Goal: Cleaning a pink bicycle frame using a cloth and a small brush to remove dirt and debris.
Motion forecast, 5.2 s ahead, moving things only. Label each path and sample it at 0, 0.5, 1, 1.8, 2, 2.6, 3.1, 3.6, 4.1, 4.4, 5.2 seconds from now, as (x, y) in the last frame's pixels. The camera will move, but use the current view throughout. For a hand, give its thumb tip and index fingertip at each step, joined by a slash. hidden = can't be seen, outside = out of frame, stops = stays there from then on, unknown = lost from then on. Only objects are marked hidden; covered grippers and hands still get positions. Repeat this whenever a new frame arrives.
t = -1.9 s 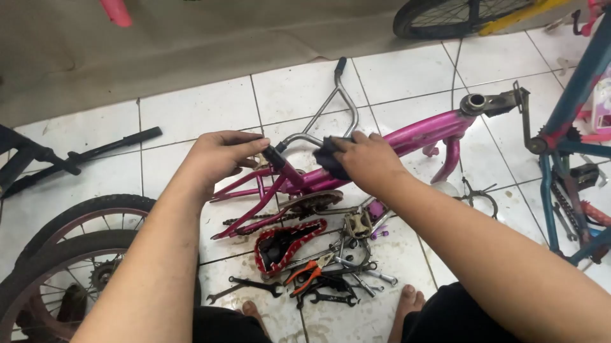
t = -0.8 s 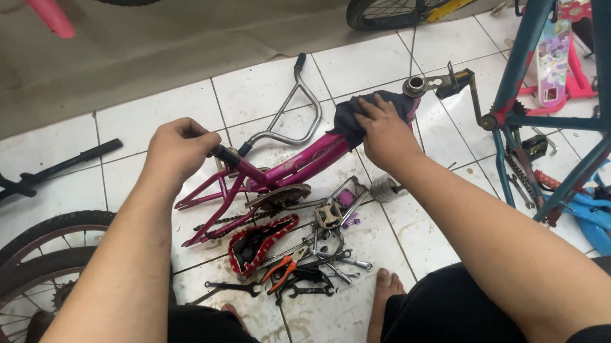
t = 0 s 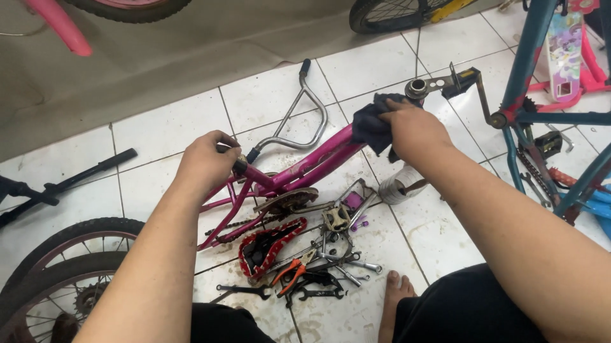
dark navy cloth: (374, 122) (366, 123) (357, 125) (373, 124) (387, 130) (346, 162) (359, 158) (371, 147) (339, 169) (328, 180) (326, 180)
right hand: (404, 135)/(384, 120) (387, 135)/(368, 125) (374, 134)/(356, 122) (392, 112)/(389, 102) (401, 128)/(402, 122) (362, 155)/(353, 152) (376, 156)/(368, 155) (387, 152)/(384, 146) (348, 172)/(338, 166) (326, 190)/(314, 176) (322, 193)/(318, 186)

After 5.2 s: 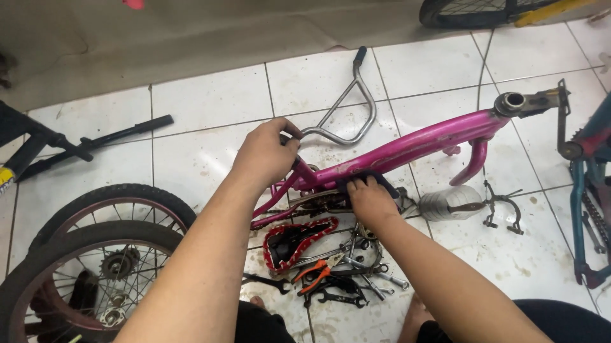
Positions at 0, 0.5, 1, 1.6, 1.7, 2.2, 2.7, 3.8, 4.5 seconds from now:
dark navy cloth: (365, 184) (314, 162) (281, 142) (277, 150) (276, 151) (278, 154) (304, 173) (294, 147) (291, 163)
left hand: (294, 146)/(299, 137) (283, 114)/(264, 115) (273, 120)/(273, 127) (232, 128)/(234, 146) (230, 129)/(233, 148) (231, 131)/(237, 150) (240, 138)/(246, 158) (280, 133)/(263, 121) (283, 126)/(248, 112)
right hand: (359, 197)/(354, 188) (333, 156)/(325, 140) (288, 151)/(288, 119) (271, 162)/(281, 144) (270, 165)/(275, 141) (275, 158)/(287, 141) (303, 153)/(282, 140) (377, 93)/(315, 78) (285, 140)/(283, 134)

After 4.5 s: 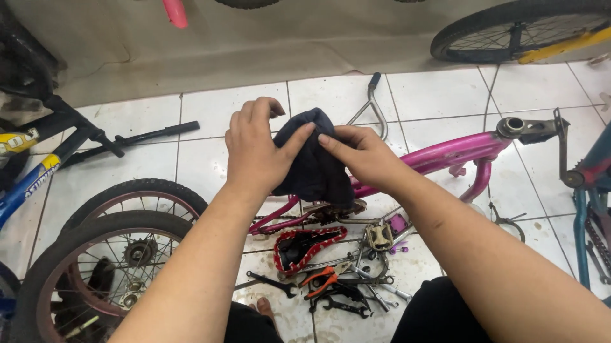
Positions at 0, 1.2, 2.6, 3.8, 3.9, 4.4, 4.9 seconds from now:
dark navy cloth: (312, 160) (277, 172) (280, 182) (281, 174) (288, 170) (288, 193) (295, 184)
left hand: (309, 127)/(279, 113) (282, 132)/(257, 136) (285, 186)/(273, 170) (287, 172)/(275, 174) (296, 169)/(286, 167) (294, 197)/(285, 173) (296, 201)/(289, 171)
right hand: (309, 139)/(306, 135) (328, 153)/(317, 125) (312, 211)/(312, 155) (300, 197)/(309, 155) (300, 194)/(310, 156) (303, 191)/(312, 152) (303, 199)/(311, 155)

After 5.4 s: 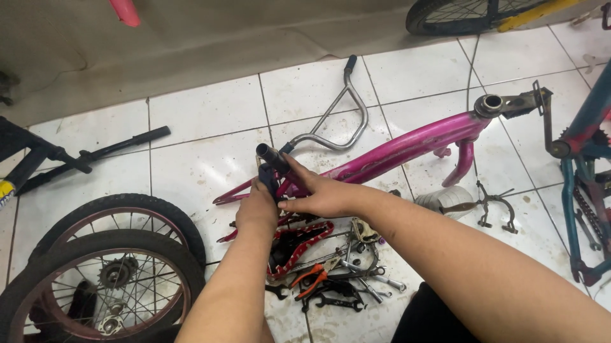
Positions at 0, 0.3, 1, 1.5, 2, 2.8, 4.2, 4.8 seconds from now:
dark navy cloth: (268, 179) (268, 182) (254, 228) (276, 178) (273, 174) (258, 107) (262, 119) (266, 121)
small brown-handled brush: (458, 207) (458, 207) (458, 207) (458, 207) (458, 207) (466, 214) (452, 220) (459, 225)
left hand: (271, 210)/(255, 183) (264, 214)/(254, 185) (234, 239)/(233, 232) (274, 191)/(276, 169) (270, 196)/(261, 182) (287, 118)/(247, 107) (278, 117)/(258, 123) (281, 118)/(263, 122)
right hand: (274, 209)/(282, 156) (275, 210)/(285, 159) (278, 211)/(287, 157) (275, 218)/(283, 160) (287, 203)/(289, 159) (475, 194)/(478, 183) (466, 222)/(458, 216) (469, 224)/(461, 219)

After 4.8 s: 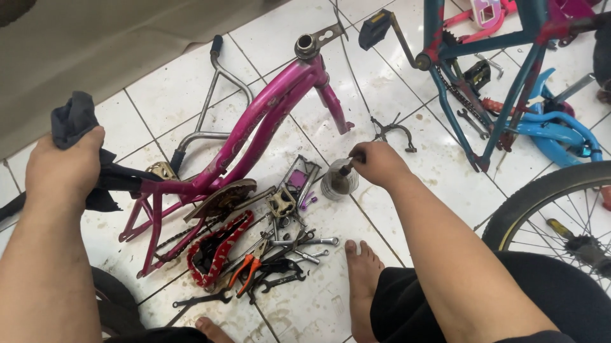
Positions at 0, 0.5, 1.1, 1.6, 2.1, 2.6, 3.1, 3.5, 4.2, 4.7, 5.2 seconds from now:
right hand: (356, 162)/(352, 159) (349, 144)/(348, 149) (341, 156)/(344, 158) (338, 158)/(341, 159) (341, 157)/(341, 160) (339, 157)/(340, 158) (339, 159)/(340, 159) (339, 162)/(339, 161) (340, 160)/(340, 159) stops

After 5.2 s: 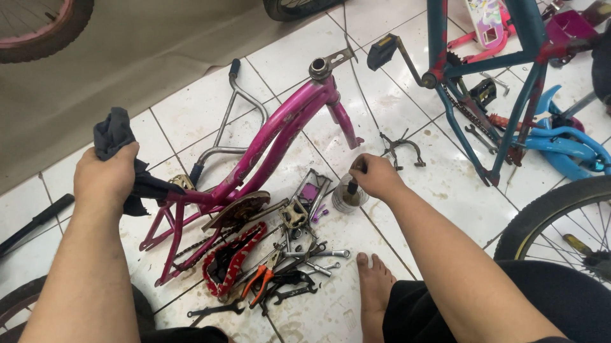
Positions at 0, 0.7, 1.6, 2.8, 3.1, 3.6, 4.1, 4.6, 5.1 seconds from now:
dark navy cloth: (120, 152) (121, 150) (129, 151) (89, 155) (106, 154) (113, 154) (106, 155) (94, 148) (115, 220)
small brown-handled brush: (354, 182) (358, 180) (360, 162) (323, 70) (293, 85) (319, 71) (250, 133) (222, 163) (210, 184)
left hand: (130, 147)/(123, 154) (130, 148)/(126, 154) (135, 146)/(131, 154) (120, 155)/(89, 154) (131, 156)/(103, 155) (137, 159)/(112, 156) (135, 158)/(109, 158) (110, 149)/(95, 153) (125, 215)/(102, 218)
right hand: (352, 171)/(355, 173) (359, 169)/(360, 169) (362, 144)/(362, 148) (328, 55)/(330, 53) (283, 80)/(287, 76) (325, 61)/(323, 58) (248, 131)/(246, 124) (219, 160)/(221, 154) (202, 184)/(207, 176)

